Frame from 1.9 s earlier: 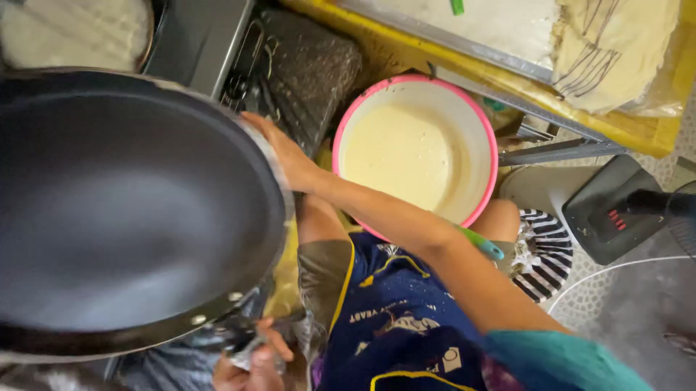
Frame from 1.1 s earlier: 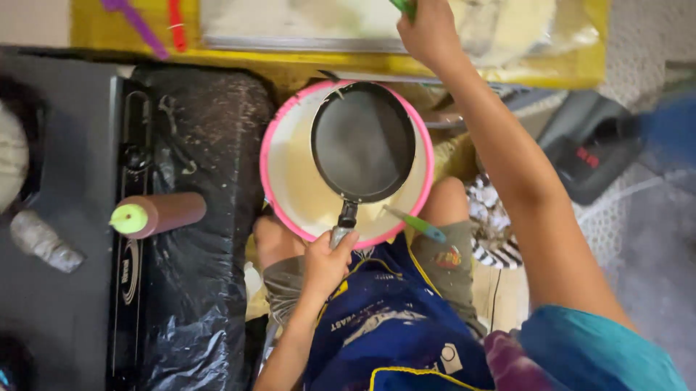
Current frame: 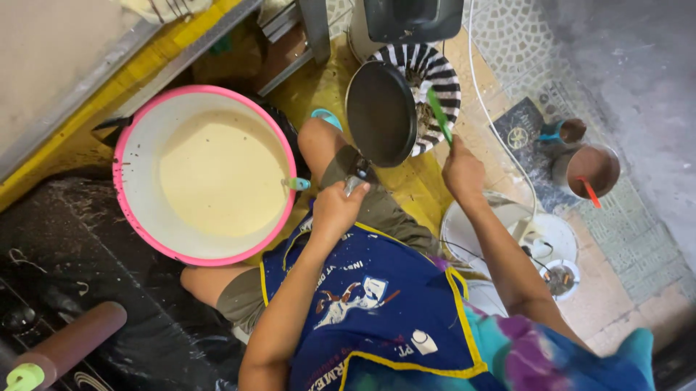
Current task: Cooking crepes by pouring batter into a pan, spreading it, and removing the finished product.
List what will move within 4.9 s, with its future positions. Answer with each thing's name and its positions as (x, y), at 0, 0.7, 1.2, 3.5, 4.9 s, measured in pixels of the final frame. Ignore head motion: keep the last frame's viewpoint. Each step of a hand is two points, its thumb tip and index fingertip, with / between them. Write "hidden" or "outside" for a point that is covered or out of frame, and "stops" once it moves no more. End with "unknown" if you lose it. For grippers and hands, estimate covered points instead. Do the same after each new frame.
black frying pan with wrapped handle: (381, 113) (380, 113) (381, 118) (138, 248) (190, 232)
green spatula: (438, 114) (413, 100) (403, 99) hidden hidden
chocolate squeeze bottle with green cap: (67, 345) (67, 345) (67, 345) (67, 345) (195, 214)
left hand: (366, 184)/(351, 196) (365, 185)/(351, 199) (369, 191)/(350, 201) (218, 311)/(228, 320) (248, 291)/(263, 296)
right hand: (451, 154)/(450, 134) (432, 145)/(434, 129) (407, 143)/(409, 130) unknown

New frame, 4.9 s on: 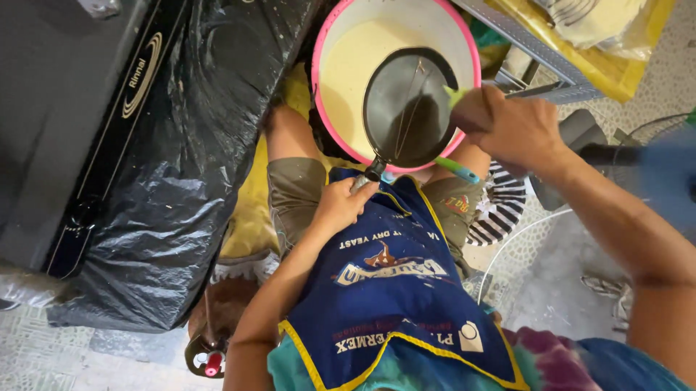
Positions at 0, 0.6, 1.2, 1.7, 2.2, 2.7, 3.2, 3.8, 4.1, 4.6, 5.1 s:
black frying pan with wrapped handle: (411, 106) (189, 57) (340, 67) (393, 75) (398, 75) (377, 38) (410, 36) (445, 87) (452, 81) (450, 89) (424, 83)
chocolate squeeze bottle with green cap: (484, 117) (359, 27) (207, 28) stops
ladle with green handle: (457, 169) (457, 169) (457, 169) (472, 129) (481, 119) (489, 54) (476, 95) (491, 88) (508, 87) (513, 78) (442, 137)
left hand: (374, 186)/(365, 201) (268, 221)/(268, 226) (323, 199)/(304, 209) (349, 152)/(321, 156) (357, 132)/(347, 149) (342, 119)/(342, 142) (383, 131)/(383, 146) (391, 154)/(378, 168) (395, 161)/(387, 172) (392, 157)/(380, 170) (351, 139)/(335, 125)
right hand: (461, 149)/(479, 100) (338, 56)/outside (400, 143)/(408, 124) (502, 149)/(502, 148) (530, 161)/(528, 134) (524, 117)/(532, 87) (523, 151)/(524, 126) (505, 146)/(519, 124) (527, 155)/(544, 129) (521, 140)/(540, 120) (460, 165)/(459, 154)

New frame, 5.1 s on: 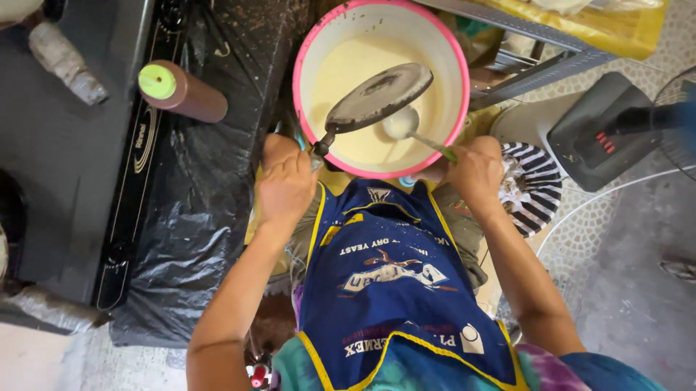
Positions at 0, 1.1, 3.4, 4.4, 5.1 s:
black frying pan with wrapped handle: (377, 98) (326, 75) hidden (64, 309) (64, 309)
black frying pan with wrapped handle: (52, 308) (52, 308) hidden (56, 187) (375, 128)
chocolate squeeze bottle with green cap: (183, 92) (183, 92) (183, 92) (177, 87) (429, 137)
ladle with green handle: (426, 140) (438, 168) stops
left hand: (318, 162)/(302, 152) (322, 180)/(325, 183) (235, 191)/(201, 199) (214, 267)/(215, 278) (359, 206)/(353, 221)
right hand: (451, 164)/(449, 153) (58, 299)/(81, 298) outside (178, 124)/(178, 60) (421, 171)/(424, 121)

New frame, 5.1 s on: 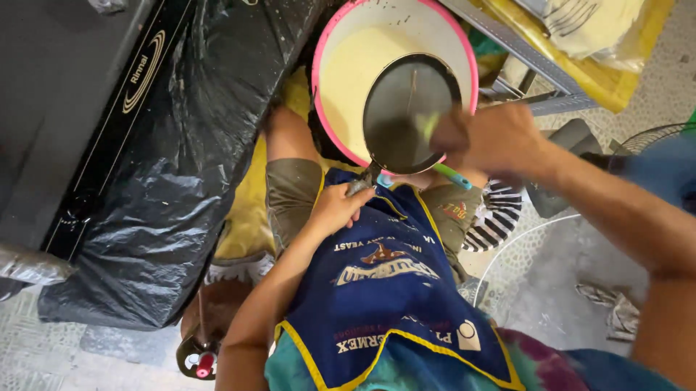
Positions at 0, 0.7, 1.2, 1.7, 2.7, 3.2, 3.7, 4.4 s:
black frying pan with wrapped handle: (412, 114) (280, 59) (178, 63) (370, 81) (385, 48) (378, 47) (417, 87) (439, 88)
chocolate squeeze bottle with green cap: (462, 133) (424, 29) (315, 24) (212, 19) stops
ladle with green handle: (451, 175) (451, 175) (444, 158) (437, 141) (478, 87) (488, 72) (479, 86) (529, 82)
left hand: (371, 191)/(360, 206) (290, 198)/(292, 210) (263, 220)/(253, 222) (329, 167)/(306, 180) (351, 115)/(340, 138) (358, 146)/(360, 162) (383, 130)/(372, 154) (384, 166)/(375, 179)
right hand: (450, 165)/(457, 117) (408, 37)/outside (270, 67)/(276, 35) (462, 158)/(462, 159) (506, 139)/(514, 116) (514, 130)/(520, 108) (494, 150)/(507, 125) (524, 159)/(544, 133)

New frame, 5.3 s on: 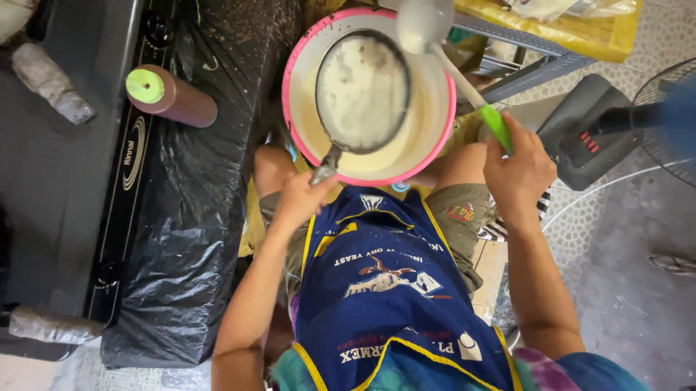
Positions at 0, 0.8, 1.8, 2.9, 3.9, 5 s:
black frying pan with wrapped handle: (49, 83) (49, 83) outside outside outside (347, 143)
black frying pan with wrapped handle: (363, 91) (365, 107) outside (76, 93) stops
chocolate squeeze bottle with green cap: (171, 96) (171, 96) (171, 96) (171, 96) (171, 96) (381, 143)
ladle with green handle: (462, 85) (409, 162) hidden (444, 170) stops
left hand: (340, 177)/(324, 193) (305, 169)/(292, 172) (200, 125)/(221, 148) (198, 216)/(221, 242) (378, 136)/(342, 86) (331, 221)/(329, 235)
right hand: (492, 141)/(506, 116) (431, 181)/(429, 171) outside (569, 37)/(599, 3) (391, 55)/(380, 71) (378, 169)/(376, 116)

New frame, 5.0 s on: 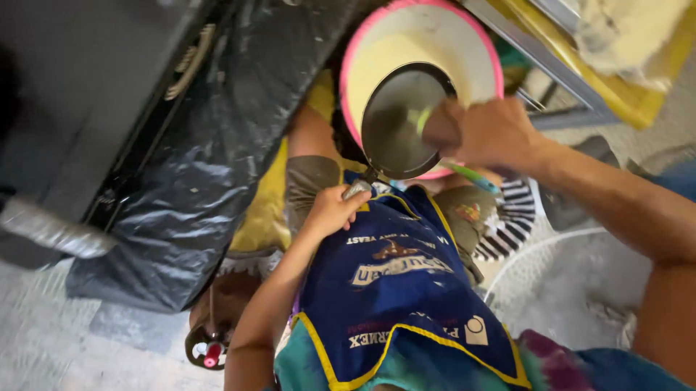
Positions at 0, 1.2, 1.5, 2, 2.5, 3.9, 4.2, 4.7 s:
black frying pan with wrapped handle: (409, 119) (190, 52) (360, 69) (405, 83) (400, 65) (456, 95) (467, 101) (480, 102)
chocolate squeeze bottle with green cap: (451, 128) (307, 37) (269, 13) stops
ladle with green handle: (472, 177) (472, 177) (472, 177) (495, 141) (509, 136) (510, 104) (527, 105) (525, 107)
left hand: (367, 194)/(358, 207) (265, 198)/(249, 207) (335, 185)/(313, 191) (358, 163)/(336, 163) (360, 138)/(343, 146) (417, 134)/(408, 156) (414, 159)/(402, 171) (419, 169)/(413, 183)
right hand: (442, 152)/(452, 101) (266, 52)/(282, 0) (420, 155)/(426, 135) (521, 163)/(520, 161) (547, 177)/(547, 153) (519, 162)/(531, 140) (524, 160)/(540, 139) (524, 163)/(541, 142)

